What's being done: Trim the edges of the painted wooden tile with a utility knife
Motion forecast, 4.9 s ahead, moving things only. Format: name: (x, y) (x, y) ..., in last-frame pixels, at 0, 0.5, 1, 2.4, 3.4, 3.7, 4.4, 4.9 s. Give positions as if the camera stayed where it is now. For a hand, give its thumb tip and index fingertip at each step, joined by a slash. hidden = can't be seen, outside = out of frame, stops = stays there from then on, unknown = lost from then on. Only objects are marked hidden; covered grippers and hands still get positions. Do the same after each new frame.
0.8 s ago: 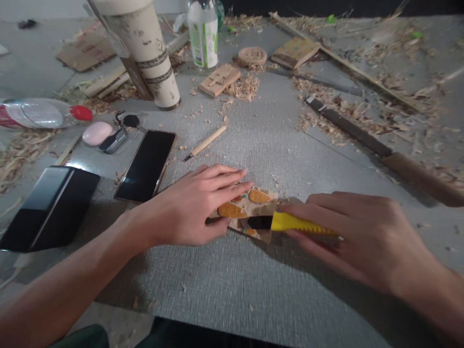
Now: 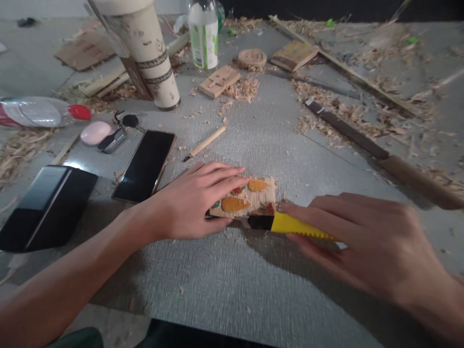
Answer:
yellow and black utility knife: (294, 225) (287, 224) (296, 220) (289, 232) stops
left hand: (229, 216)/(249, 181) (232, 218)/(252, 187) (230, 217)/(252, 186) (265, 248)/(253, 187) (267, 249)/(254, 193) (273, 244)/(256, 196) (262, 246)/(256, 195) (266, 253)/(255, 194)
right hand: (301, 226)/(285, 213) (286, 226)/(280, 215) (300, 221)/(287, 208) (291, 234)/(285, 223) (294, 235)/(283, 225) (293, 238)/(287, 229) (293, 231)/(285, 223) (296, 234)/(289, 224)

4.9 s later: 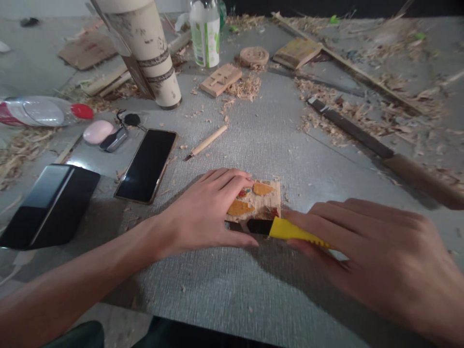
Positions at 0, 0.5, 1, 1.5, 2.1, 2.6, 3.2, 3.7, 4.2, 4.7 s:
yellow and black utility knife: (292, 231) (297, 232) (296, 236) (294, 234) (293, 228) (294, 229) (298, 226) (293, 221) (298, 232) (295, 234)
left hand: (268, 252)/(256, 193) (264, 248)/(255, 193) (265, 244)/(254, 194) (268, 234)/(254, 197) (267, 244)/(257, 193) (265, 247)/(258, 195) (259, 242)/(260, 194) (255, 238)/(260, 195) (260, 251)/(257, 194) (265, 248)/(258, 196)
right hand: (298, 234)/(291, 224) (304, 229)/(293, 222) (303, 241)/(297, 232) (304, 236)/(296, 233) (298, 225)/(288, 218) (299, 230)/(288, 221) (308, 225)/(291, 215) (302, 220)/(291, 213) (306, 233)/(293, 219) (301, 235)/(292, 224)

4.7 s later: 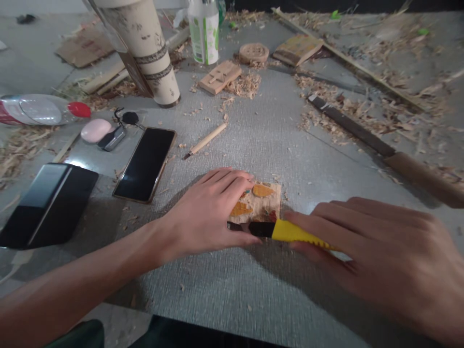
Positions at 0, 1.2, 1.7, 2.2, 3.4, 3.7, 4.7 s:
yellow and black utility knife: (294, 233) (294, 234) (295, 234) hidden (302, 226) (301, 228) (298, 233)
left hand: (264, 247)/(257, 195) (267, 248)/(254, 192) (266, 245)/(256, 191) (267, 240)/(254, 192) (253, 233)/(254, 193) (264, 250)/(255, 191) (269, 252)/(253, 191)

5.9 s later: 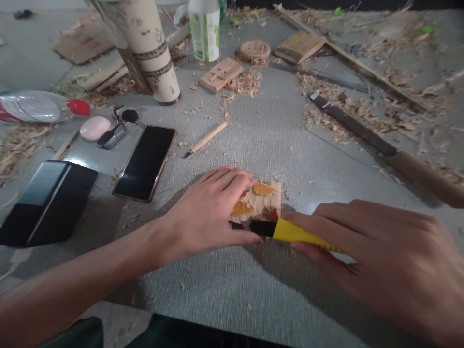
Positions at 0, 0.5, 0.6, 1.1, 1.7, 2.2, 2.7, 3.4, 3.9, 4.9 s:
painted wooden tile: (249, 205) (239, 189) (234, 197) (241, 219) (241, 221) (242, 221) (242, 223) (242, 224) (243, 224) (237, 221)
yellow and black utility knife: (296, 234) (328, 187) (329, 185) (303, 209) (312, 202) (297, 213) (295, 215) (299, 212) (297, 217) (297, 204)
left hand: (263, 243)/(254, 195) (252, 213)/(224, 189) (245, 198)/(217, 195) (252, 226)/(230, 192) (254, 226)/(232, 192) (263, 226)/(242, 192) (266, 210)/(242, 198) (264, 211)/(239, 190) (272, 207)/(240, 193) (256, 231)/(250, 172)
right hand: (302, 237)/(290, 223) (329, 192)/(320, 184) (332, 190)/(322, 182) (302, 213)/(296, 207) (312, 205)/(306, 201) (295, 216)/(294, 219) (295, 220)/(294, 222) (300, 218)/(299, 220) (296, 221)/(295, 223) (308, 199)/(308, 210)

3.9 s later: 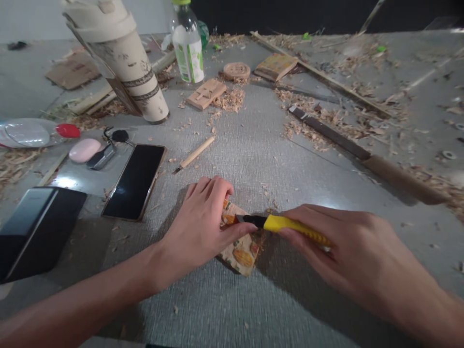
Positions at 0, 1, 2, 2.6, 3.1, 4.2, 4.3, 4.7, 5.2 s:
painted wooden tile: (233, 237) (228, 235) (226, 235) (229, 235) (230, 235) (219, 218) stops
yellow and black utility knife: (285, 225) (285, 212) (281, 223) (278, 220) (276, 220) (282, 220) (283, 219) (281, 222) (279, 221)
left hand: (260, 218)/(230, 205) (247, 243)/(237, 185) (216, 265)/(229, 197) (219, 264)/(221, 211) (223, 270)/(225, 209) (210, 252)/(238, 187) (214, 255)/(237, 186) (214, 250)/(236, 188) (215, 248)/(235, 188)
right hand: (284, 230)/(284, 231) (293, 207)/(296, 218) (283, 229)/(263, 209) (282, 231)/(258, 208) (282, 228)/(261, 207) (287, 223)/(264, 208) (287, 222)/(264, 208) (286, 226)/(262, 210) (282, 226)/(262, 208)

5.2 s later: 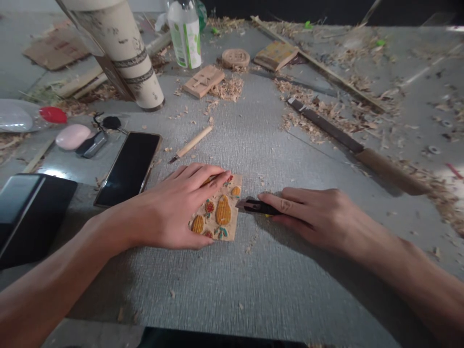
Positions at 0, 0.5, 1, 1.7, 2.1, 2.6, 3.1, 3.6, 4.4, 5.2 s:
yellow and black utility knife: (275, 210) (274, 208) (272, 209) (269, 216) (261, 219) (263, 217) (262, 215) (259, 219) (259, 216) (283, 189)
left hand: (212, 237)/(232, 179) (209, 237)/(231, 177) (209, 239)/(231, 176) (211, 239)/(230, 177) (214, 239)/(226, 172) (216, 238)/(224, 172) (215, 238)/(226, 171) (218, 240)/(224, 172) (220, 239)/(225, 170) (220, 236)/(229, 203)
right hand: (277, 214)/(259, 197) (276, 212)/(258, 196) (275, 213)/(258, 198) (271, 224)/(259, 204) (267, 232)/(259, 207) (267, 227)/(257, 205) (265, 224)/(255, 205) (263, 229)/(255, 212) (263, 225)/(254, 206) (281, 193)/(265, 182)

